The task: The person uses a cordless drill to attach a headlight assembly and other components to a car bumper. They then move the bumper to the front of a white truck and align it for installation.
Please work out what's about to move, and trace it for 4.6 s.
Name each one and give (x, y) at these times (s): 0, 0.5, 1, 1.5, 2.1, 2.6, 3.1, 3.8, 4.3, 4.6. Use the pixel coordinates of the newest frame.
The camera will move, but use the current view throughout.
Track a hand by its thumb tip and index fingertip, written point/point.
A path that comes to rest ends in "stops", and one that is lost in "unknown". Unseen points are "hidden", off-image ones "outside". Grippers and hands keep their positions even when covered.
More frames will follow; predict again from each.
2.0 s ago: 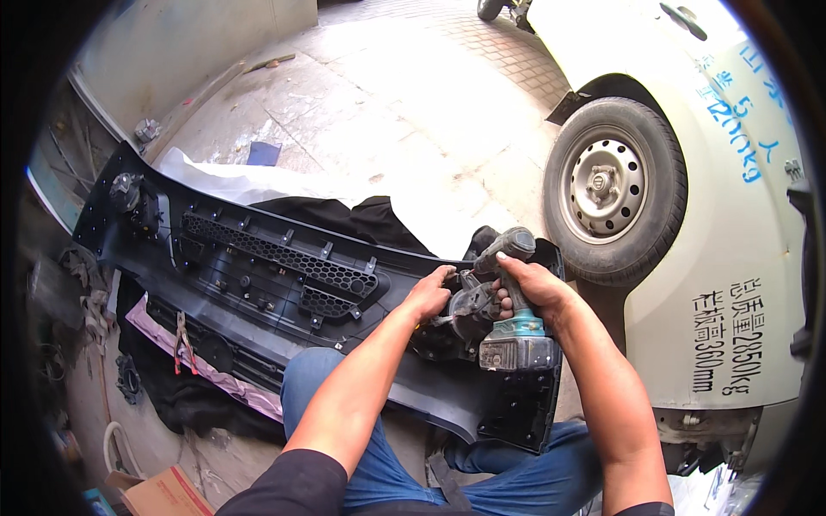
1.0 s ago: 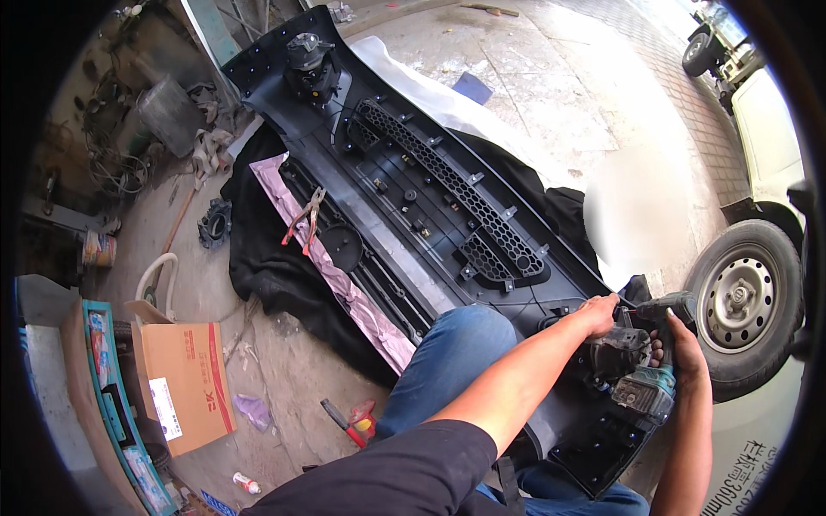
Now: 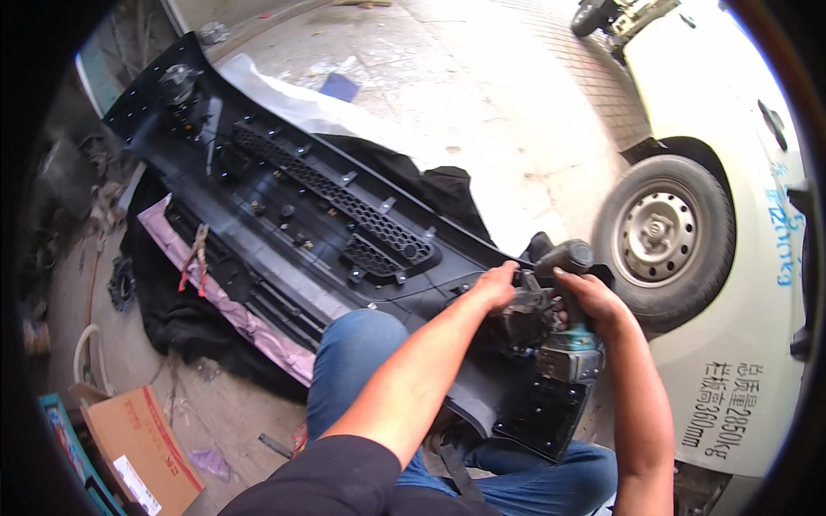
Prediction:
teal cordless drill: (572, 313) (630, 332) (648, 389) (624, 396) (616, 388) (614, 383) (613, 379) hidden hidden hidden
pink protective film strip: (226, 304) (226, 304) (226, 304) (233, 309) (233, 316) (235, 330) (245, 330) (239, 324) (222, 306) (222, 306)
left hand: (509, 290)/(513, 267) (534, 272)/(529, 255) (291, 324)/(293, 302) (265, 341)/(271, 329) (254, 325)/(254, 319) (255, 366)/(258, 364) (284, 372)/(281, 341) (298, 388)/(302, 384) (307, 355)/(305, 337) (403, 383)/(425, 361)
right hand: (556, 270)/(553, 294) (642, 307)/(628, 310) (653, 374)/(651, 375) (622, 382)/(625, 383) (610, 380)/(613, 383) (604, 382)/(604, 376) (600, 384)/(598, 371) (572, 376)/(569, 366) (545, 354)/(543, 345) (537, 350)/(536, 342)

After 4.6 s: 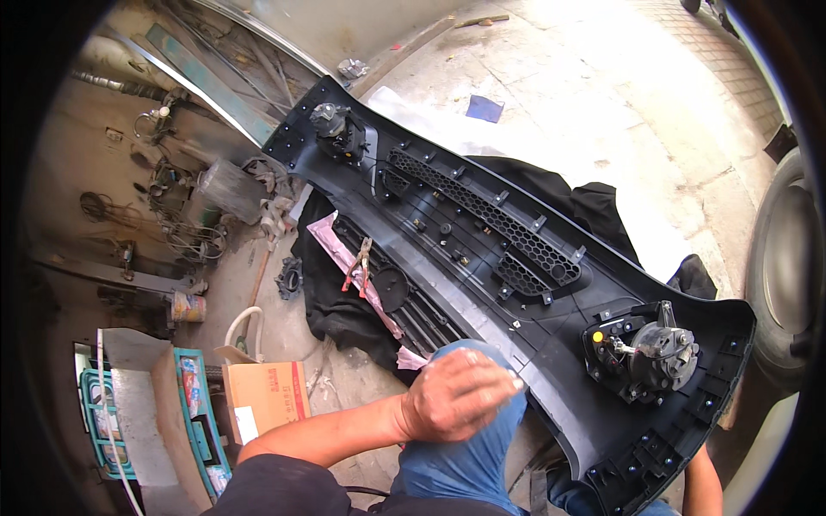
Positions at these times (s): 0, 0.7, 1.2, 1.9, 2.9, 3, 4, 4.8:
red-handled pliers: (359, 266) (359, 266) (359, 266) (359, 266) (359, 266) (359, 266) (359, 266) (379, 458)
left hand: (495, 399)/(513, 382) (491, 504)/(514, 484) (483, 474)/(483, 436) (264, 497)/(270, 487) (235, 476)/(244, 468) (233, 463)/(243, 456) (356, 295)/(346, 296) (270, 454)/(278, 449)
right hand: (673, 395)/(676, 385) (650, 502)/(648, 498) outside outside outside outside outside (366, 508)/(332, 480)

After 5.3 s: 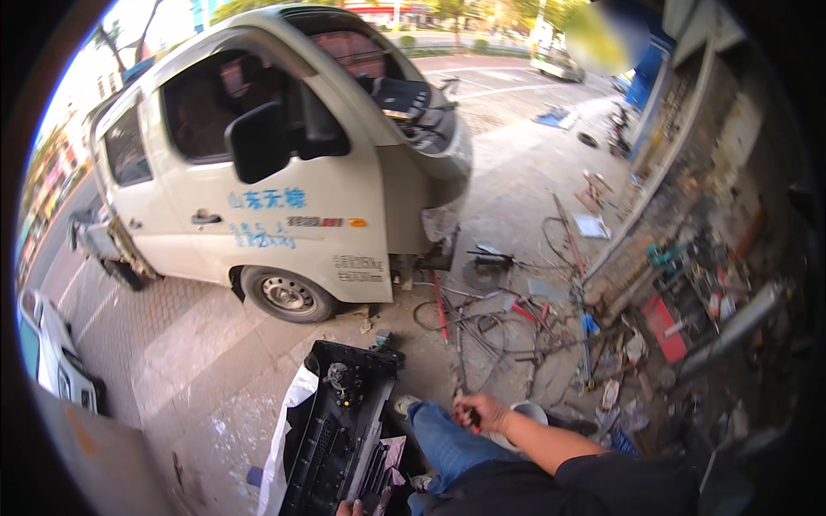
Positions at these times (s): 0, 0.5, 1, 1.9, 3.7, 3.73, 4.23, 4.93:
red-handled pliers: (467, 415) (556, 437) (534, 422) hidden (543, 246) (541, 246) (508, 233) (475, 225)
left hand: (359, 503)/(357, 505) outside (370, 494)/(356, 483) (462, 208)/(464, 201) (437, 128)/(435, 115) (437, 128)/(435, 115) (439, 130)/(436, 116) (437, 122)/(427, 107)
right hand: (459, 401)/(460, 407) (553, 431)/(552, 437) (548, 404)/(548, 413) (536, 471)/(528, 474) (568, 206)/(556, 201) (566, 206)/(554, 200) (530, 195)/(521, 196) (495, 198)/(490, 202)

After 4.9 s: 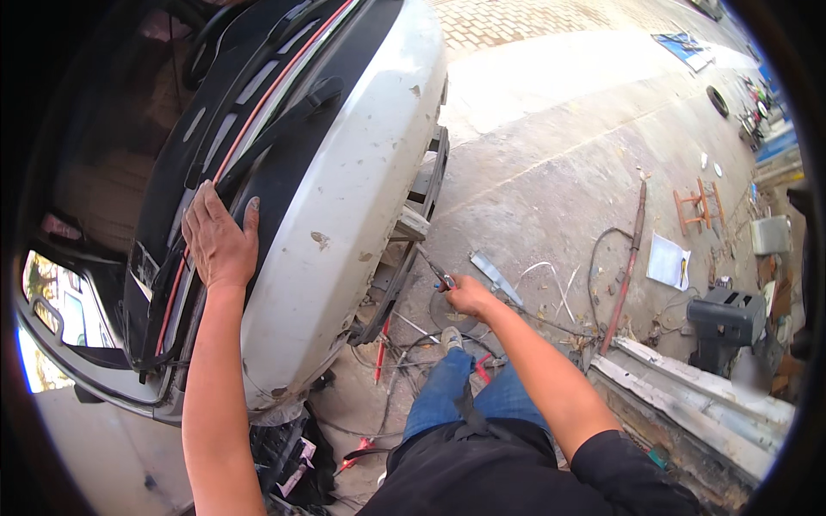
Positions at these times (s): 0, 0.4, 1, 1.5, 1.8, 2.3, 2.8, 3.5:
red-handled pliers: (440, 275) (420, 255) (421, 249) (422, 250) (421, 249) (446, 312) (596, 263) (535, 278)
left hand: (250, 202)/(208, 179) (243, 203)/(205, 183) (245, 205)/(205, 186) (245, 206)/(206, 186) (242, 206)/(201, 187) (245, 205)/(209, 188) (223, 210)/(192, 192) (231, 210)/(200, 191)
right hand: (449, 297)/(443, 291) (433, 276)/(426, 273) (434, 265)/(432, 260) (427, 268)/(441, 273) (432, 266)/(439, 266) (469, 332)/(475, 339) (592, 281)/(589, 276) (537, 292)/(535, 293)

